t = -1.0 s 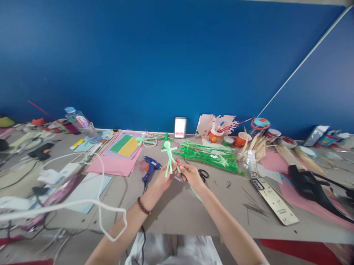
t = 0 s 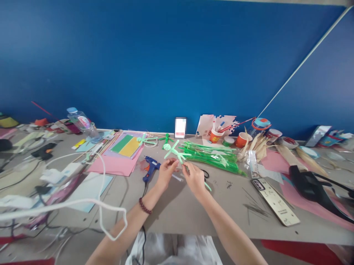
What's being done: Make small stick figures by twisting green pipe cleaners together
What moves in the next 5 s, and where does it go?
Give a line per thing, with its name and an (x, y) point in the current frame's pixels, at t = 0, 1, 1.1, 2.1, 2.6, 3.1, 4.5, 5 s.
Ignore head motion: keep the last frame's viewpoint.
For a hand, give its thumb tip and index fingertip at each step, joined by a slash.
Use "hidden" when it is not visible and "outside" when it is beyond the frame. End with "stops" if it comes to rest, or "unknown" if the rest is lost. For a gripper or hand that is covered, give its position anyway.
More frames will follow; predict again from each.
light green pipe cleaner stick figure: (176, 152) (175, 155) (176, 154) (178, 155) (175, 154) (173, 156) (175, 156) (169, 158)
left hand: (179, 162)/(178, 161) (180, 164)/(180, 165) (180, 164)/(180, 164) (180, 165)/(181, 166) (180, 165)/(178, 166) (178, 168)/(182, 166) (179, 167)/(182, 168) (179, 165)/(178, 166)
right hand: (184, 167)/(182, 166) (181, 165)/(180, 170) (182, 166)/(181, 169) (180, 168)/(180, 175) (182, 169)/(180, 172) (179, 170)/(179, 177) (180, 170)/(181, 175) (182, 168)/(179, 170)

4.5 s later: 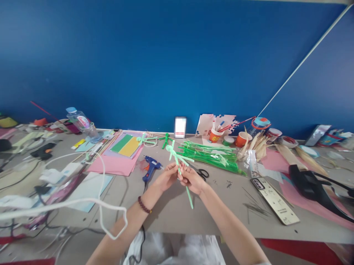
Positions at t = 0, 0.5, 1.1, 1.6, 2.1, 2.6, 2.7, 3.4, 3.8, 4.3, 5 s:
light green pipe cleaner stick figure: (175, 155) (169, 157) (170, 158) (177, 152) (165, 159) (176, 170) (177, 170) (176, 171) (173, 172) (175, 170) (170, 170)
left hand: (179, 167)/(181, 168) (179, 165)/(178, 165) (177, 168)/(178, 171) (175, 167)/(174, 172) (178, 167)/(183, 162) (178, 167)/(182, 167) (178, 166)/(180, 168) (176, 166)/(181, 163) (179, 170)/(184, 169) (176, 166)/(179, 163) (178, 169)/(183, 168)
right hand: (179, 169)/(180, 175) (182, 168)/(179, 169) (178, 173)/(179, 177) (187, 164)/(186, 165) (185, 166)/(182, 167) (184, 163)/(183, 166) (183, 163)/(182, 166) (183, 167)/(181, 169) (187, 162)/(185, 164) (182, 166)/(180, 169) (187, 163)/(184, 164)

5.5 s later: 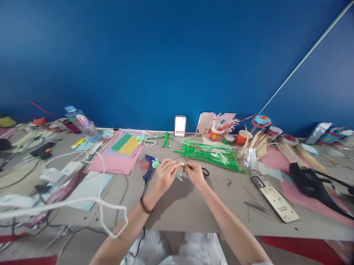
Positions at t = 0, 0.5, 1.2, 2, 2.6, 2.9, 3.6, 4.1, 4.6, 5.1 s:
light green pipe cleaner stick figure: (173, 168) (175, 168) (173, 168) (177, 169) (175, 169) (171, 167) (175, 168) (171, 166) (170, 162) (177, 158)
right hand: (183, 164)/(180, 169) (182, 168)/(179, 168) (181, 166)/(180, 172) (185, 162)/(183, 161) (185, 165)/(181, 166) (186, 162)/(185, 164) (181, 171)/(178, 171) (185, 162)/(183, 164) (183, 165)/(183, 168) (184, 164)/(184, 163)

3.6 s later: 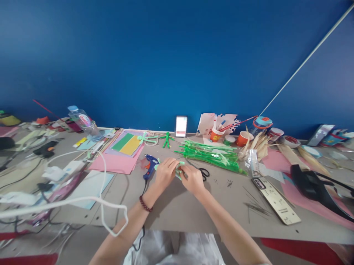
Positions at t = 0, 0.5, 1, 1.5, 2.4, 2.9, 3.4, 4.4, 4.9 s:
light green pipe cleaner stick figure: (176, 168) (172, 166) (171, 162) (178, 158) (173, 157) (174, 156) (177, 155) (183, 155) (175, 156)
right hand: (182, 171)/(178, 171) (185, 163)/(184, 165) (183, 166)/(184, 169) (185, 164)/(184, 163) (181, 170)/(180, 166) (178, 170)/(175, 172) (180, 168)/(178, 169) (181, 167)/(178, 170) (181, 168)/(180, 173)

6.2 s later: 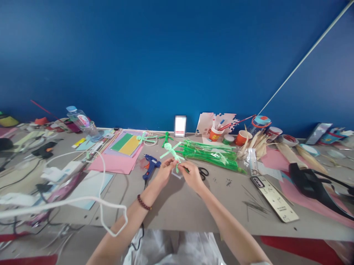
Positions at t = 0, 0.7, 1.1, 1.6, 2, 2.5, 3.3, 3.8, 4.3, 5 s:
light green pipe cleaner stick figure: (173, 153) (184, 151) (188, 151) (185, 150) (184, 150) (188, 153) (192, 152) (193, 154) (188, 152) (186, 152)
right hand: (179, 166)/(178, 171) (181, 163)/(181, 166) (183, 163)/(181, 165) (182, 163)/(180, 159) (182, 162)/(180, 163) stops

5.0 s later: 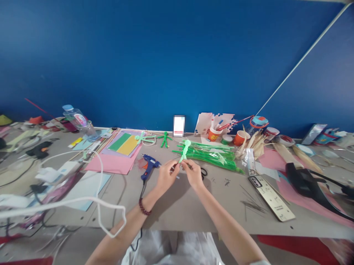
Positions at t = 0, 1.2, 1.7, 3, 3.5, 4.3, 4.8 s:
light green pipe cleaner stick figure: (185, 152) (183, 151) (186, 152) (181, 151) (180, 159) (176, 157) (180, 155)

